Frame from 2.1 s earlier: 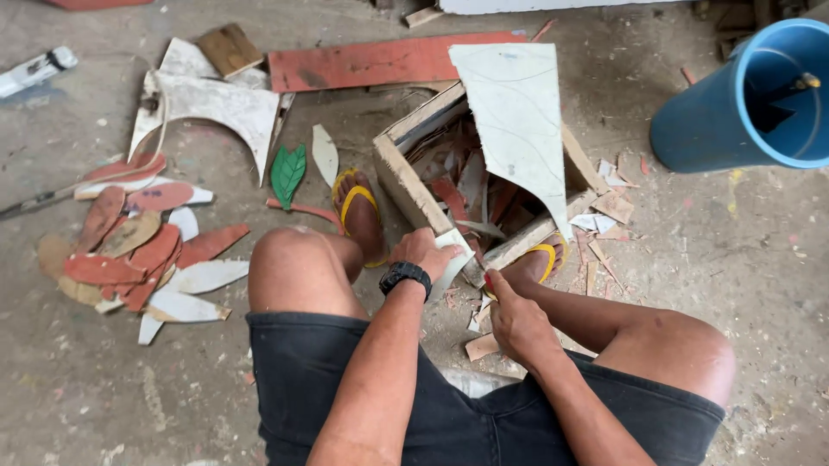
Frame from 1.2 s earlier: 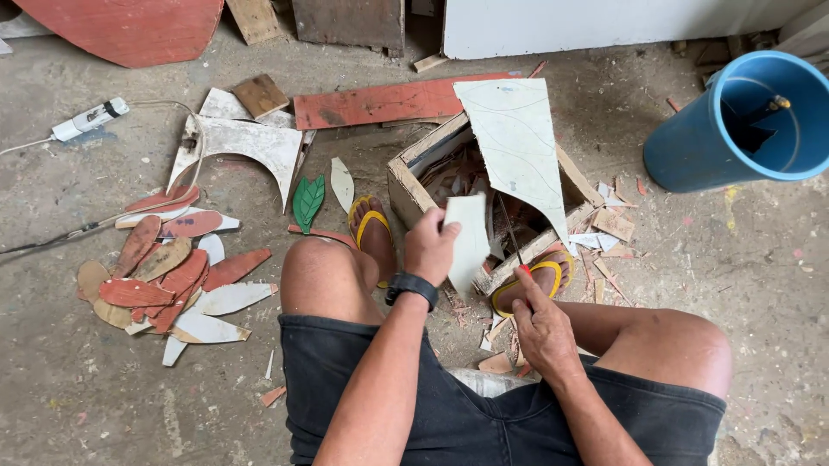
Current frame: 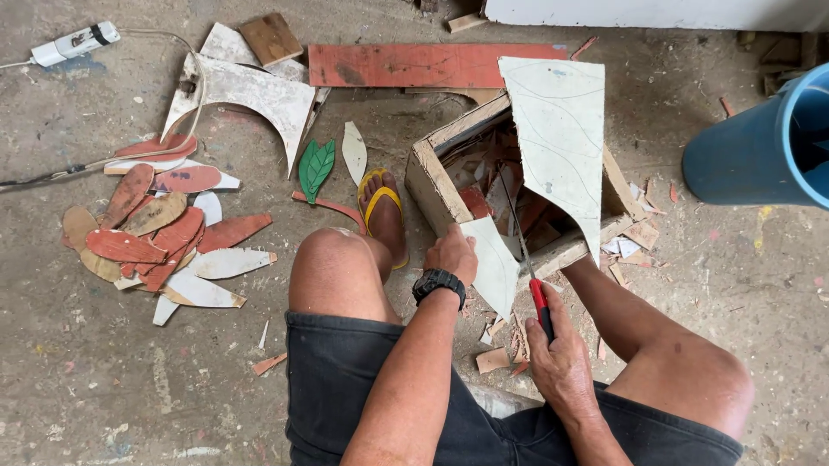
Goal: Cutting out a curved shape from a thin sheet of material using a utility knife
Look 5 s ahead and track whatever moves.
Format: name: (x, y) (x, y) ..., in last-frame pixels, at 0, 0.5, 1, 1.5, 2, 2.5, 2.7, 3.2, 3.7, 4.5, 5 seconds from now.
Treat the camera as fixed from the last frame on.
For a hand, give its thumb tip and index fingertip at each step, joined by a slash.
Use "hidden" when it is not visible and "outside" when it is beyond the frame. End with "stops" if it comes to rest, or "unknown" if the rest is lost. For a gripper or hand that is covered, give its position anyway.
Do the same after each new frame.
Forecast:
knife-like saw with red and black handle: (532, 278) (528, 271) (526, 270) (531, 267) (531, 264) (518, 275) (516, 277) (511, 280) (505, 263) (489, 242) (517, 236)
left hand: (469, 238)/(460, 240) (485, 262)/(453, 237) (456, 223)/(424, 216) (460, 222)/(420, 233) (485, 231)/(441, 230) (471, 219)/(435, 226) (475, 221)/(439, 222) (475, 225)/(440, 222) (476, 225)/(441, 223) (481, 238)/(462, 255) (479, 245)/(468, 253)
right hand: (532, 320)/(545, 282) (529, 311)/(540, 276) (528, 311)/(538, 276) (531, 307)/(545, 273) (533, 304)/(544, 271) (525, 315)/(534, 277) (523, 316)/(532, 280) (521, 321)/(525, 283) (513, 297)/(515, 262) (498, 272)/(500, 245) (526, 270)/(533, 238)

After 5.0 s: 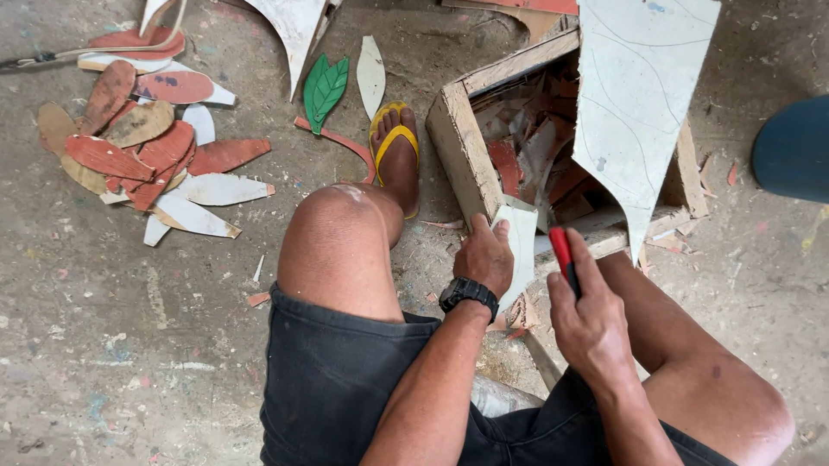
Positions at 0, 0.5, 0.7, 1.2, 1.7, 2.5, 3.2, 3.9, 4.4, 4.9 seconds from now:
knife-like saw with red and black handle: (554, 229) (539, 278) (548, 275) (546, 289) (530, 262) (525, 236) (537, 268) (527, 239) (559, 300) (533, 248)
right hand: (558, 274)/(573, 233) (545, 327)/(556, 277) (552, 325)/(564, 276) (551, 341)/(562, 289) (534, 304)/(535, 261) (535, 278)/(537, 235) (542, 312)/(546, 267) (535, 280)/(539, 240) (568, 350)/(573, 297) (537, 290)/(541, 245)

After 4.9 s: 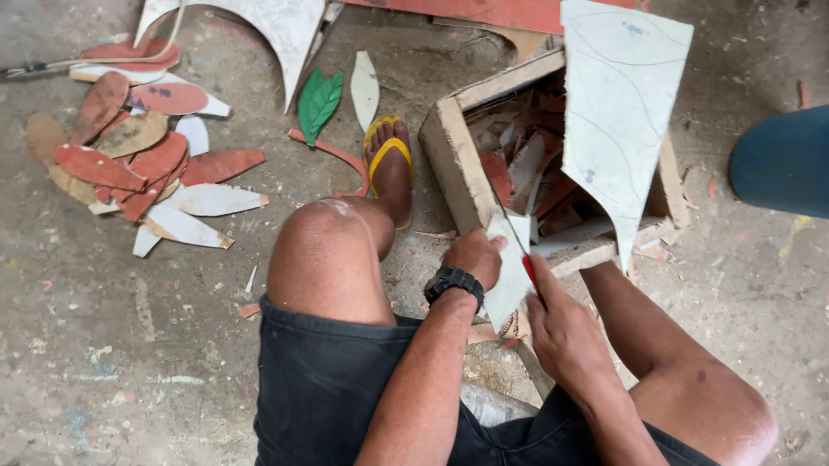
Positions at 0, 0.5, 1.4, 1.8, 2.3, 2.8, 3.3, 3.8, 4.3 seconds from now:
small pale leaf-shaped board piece: (510, 269) (510, 271) (510, 276) (505, 262) (513, 255) (516, 255) (514, 252) (508, 264) (509, 261)
knife-like saw with red and black handle: (526, 256) (534, 270) (531, 272) (522, 253) (521, 254) (541, 296) (533, 279) (527, 271) (529, 271)
left hand: (501, 237)/(486, 246) (503, 239)/(491, 245) (501, 237)/(488, 257) (487, 190)/(465, 211) (489, 187)/(450, 177) (484, 184)/(450, 178) (487, 187)/(451, 178) (495, 221)/(473, 232) (492, 220)/(484, 240)
right hand: (531, 297)/(533, 253) (539, 310)/(543, 266) (536, 314)/(540, 268) (528, 295)/(532, 250) (523, 299)/(528, 254) (549, 348)/(555, 295) (538, 325)/(541, 278) (534, 316)/(538, 269) (536, 314)/(538, 267)

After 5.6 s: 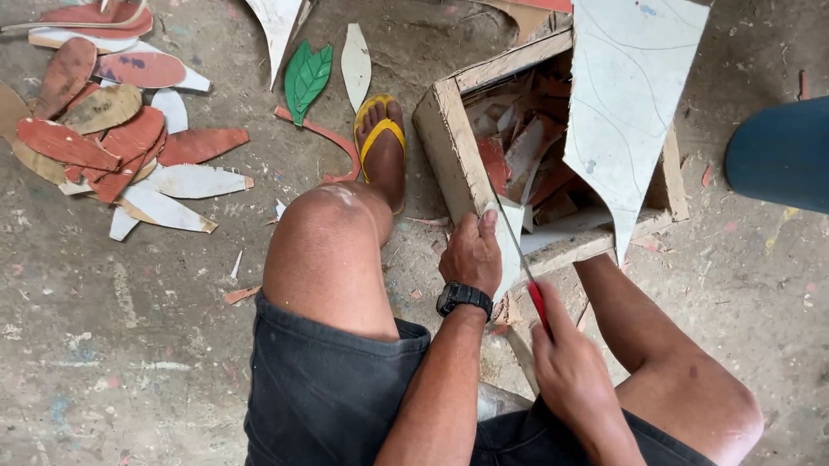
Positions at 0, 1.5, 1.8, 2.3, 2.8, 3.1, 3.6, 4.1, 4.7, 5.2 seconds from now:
knife-like saw with red and black handle: (532, 282) (519, 255) (515, 243) (514, 238) (507, 224) (509, 224) (537, 263) (548, 304) (544, 303) (548, 314)
right hand: (538, 327)/(537, 277) (521, 295)/(524, 252) (519, 284)/(525, 238) (517, 279)/(524, 237) (513, 261)/(515, 220) (509, 266)/(515, 228) (544, 312)/(553, 262) (555, 358)/(564, 302) (551, 357)/(560, 303) (556, 367)/(563, 314)

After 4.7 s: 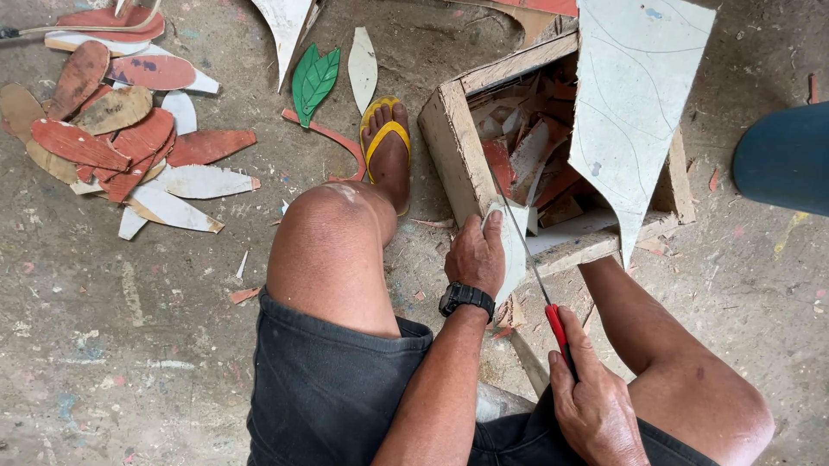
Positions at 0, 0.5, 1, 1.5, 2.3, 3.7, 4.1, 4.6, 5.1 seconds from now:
knife-like saw with red and black handle: (549, 304) (553, 315) (534, 293) (523, 250) (514, 230) (513, 221) (514, 222) (512, 214) (510, 209)
left hand: (495, 213)/(486, 234) (495, 212)/(486, 233) (497, 213)/(487, 234) (496, 215)/(486, 234) (500, 222)/(476, 212) (494, 197)/(469, 196) (494, 188)/(457, 172) stops
right hand: (555, 359)/(565, 305) (561, 368)/(568, 315) (538, 340)/(546, 290) (528, 289)/(526, 250) (514, 274)/(524, 226) (520, 259)/(525, 222) (520, 261)/(525, 222) (513, 258)/(520, 218) (513, 249)/(521, 212)

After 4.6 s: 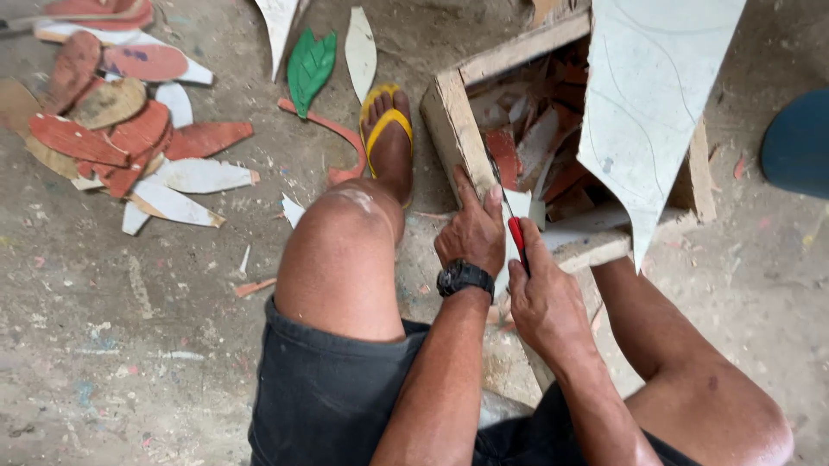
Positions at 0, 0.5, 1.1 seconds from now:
right hand: (513, 265)/(522, 220) (513, 255)/(523, 214) (524, 280)/(533, 232)

